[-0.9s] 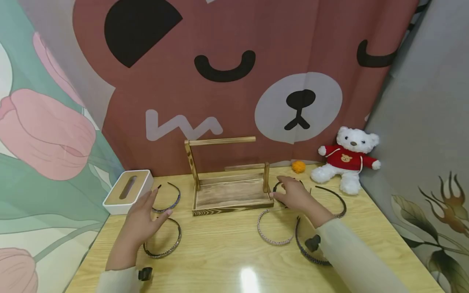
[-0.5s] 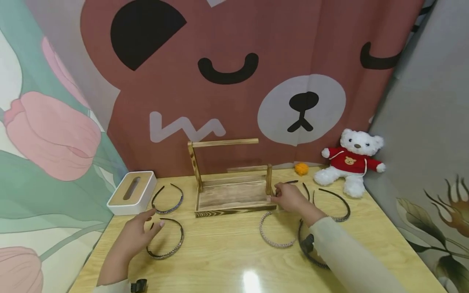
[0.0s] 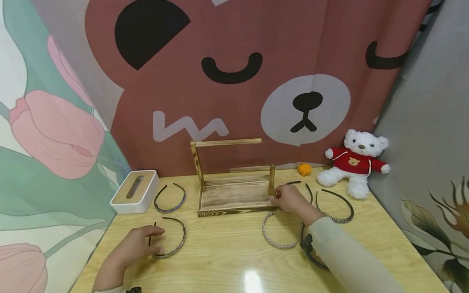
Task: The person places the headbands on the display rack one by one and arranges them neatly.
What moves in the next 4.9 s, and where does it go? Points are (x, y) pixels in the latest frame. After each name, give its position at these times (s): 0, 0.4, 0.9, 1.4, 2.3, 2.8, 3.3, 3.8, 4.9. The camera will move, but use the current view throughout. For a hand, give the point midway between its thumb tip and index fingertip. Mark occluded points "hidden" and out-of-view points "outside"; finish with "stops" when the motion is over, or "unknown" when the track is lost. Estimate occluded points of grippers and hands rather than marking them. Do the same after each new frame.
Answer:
silver rhinestone headband: (169, 239) (171, 238) (171, 238) (175, 226) (171, 193) (177, 148) (189, 126) (197, 136) (202, 153)
left hand: (167, 242) (172, 254) (172, 258) (172, 235) (163, 188) (164, 147) (180, 126) (191, 136) (200, 149)

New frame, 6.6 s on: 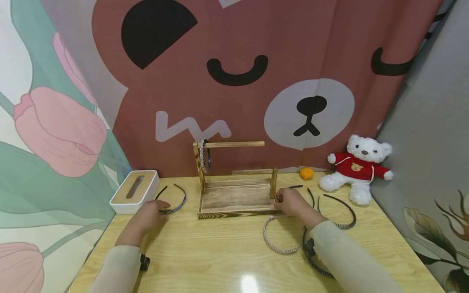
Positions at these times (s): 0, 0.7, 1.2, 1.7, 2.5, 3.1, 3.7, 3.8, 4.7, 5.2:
blue rhinestone headband: (171, 200) (172, 200) (176, 197) (170, 192) (167, 186) (164, 152) (175, 130) (177, 130) (189, 134) (195, 145)
left hand: (171, 212) (172, 215) (175, 206) (169, 186) (164, 176) (153, 147) (165, 125) (167, 124) (184, 129) (192, 141)

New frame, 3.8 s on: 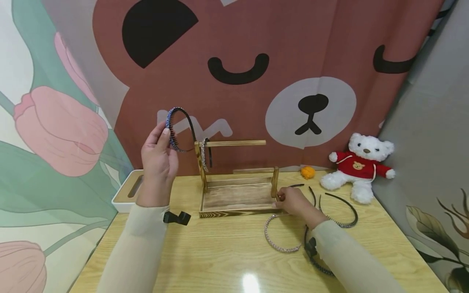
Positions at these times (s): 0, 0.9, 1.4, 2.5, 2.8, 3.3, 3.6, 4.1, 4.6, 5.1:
blue rhinestone headband: (179, 129) (191, 133) (197, 144) (200, 153) stops
left hand: (168, 123) (185, 128) (193, 140) (198, 150) (199, 150) (199, 150) (196, 152) (194, 187) (202, 201) (205, 201)

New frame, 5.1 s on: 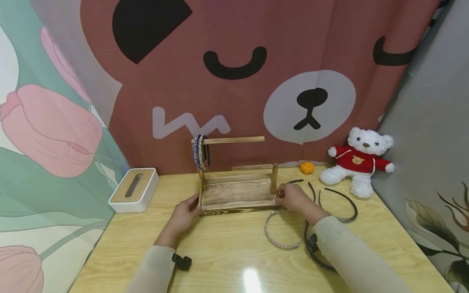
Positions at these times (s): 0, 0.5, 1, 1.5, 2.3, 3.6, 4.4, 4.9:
pink beaded headband: (283, 230) (283, 230) (283, 230) (283, 230) (281, 234) (263, 187) (276, 132) (244, 138)
right hand: (277, 197) (276, 198) (277, 199) (281, 213) (289, 257) (272, 185) (281, 133) (248, 140)

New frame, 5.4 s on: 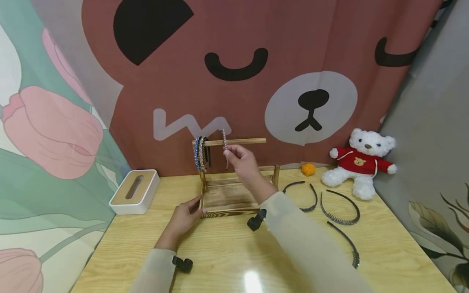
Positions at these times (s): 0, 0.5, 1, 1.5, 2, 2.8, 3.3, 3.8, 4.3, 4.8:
pink beaded headband: (225, 147) (215, 150) (212, 153) stops
navy toothed headband: (346, 243) (346, 243) (346, 243) (346, 243) (346, 243) (346, 243) (346, 243) (346, 243) (331, 252) (315, 247)
right hand: (226, 151) (215, 154) (211, 157) (209, 158) (208, 158) (210, 157) (254, 170) (312, 222) (335, 266) (324, 276)

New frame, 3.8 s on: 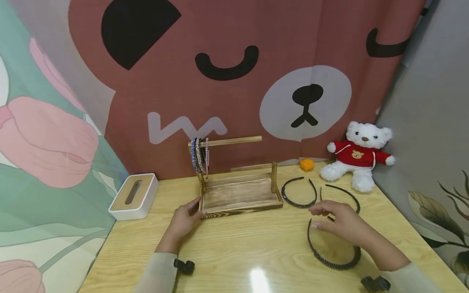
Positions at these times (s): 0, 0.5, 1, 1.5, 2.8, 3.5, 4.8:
navy toothed headband: (334, 247) (328, 247) (312, 243) (271, 240) (265, 219) (261, 190) (222, 133)
right hand: (311, 218) (336, 261) (325, 272) (280, 268) (278, 226) (271, 182) (229, 133)

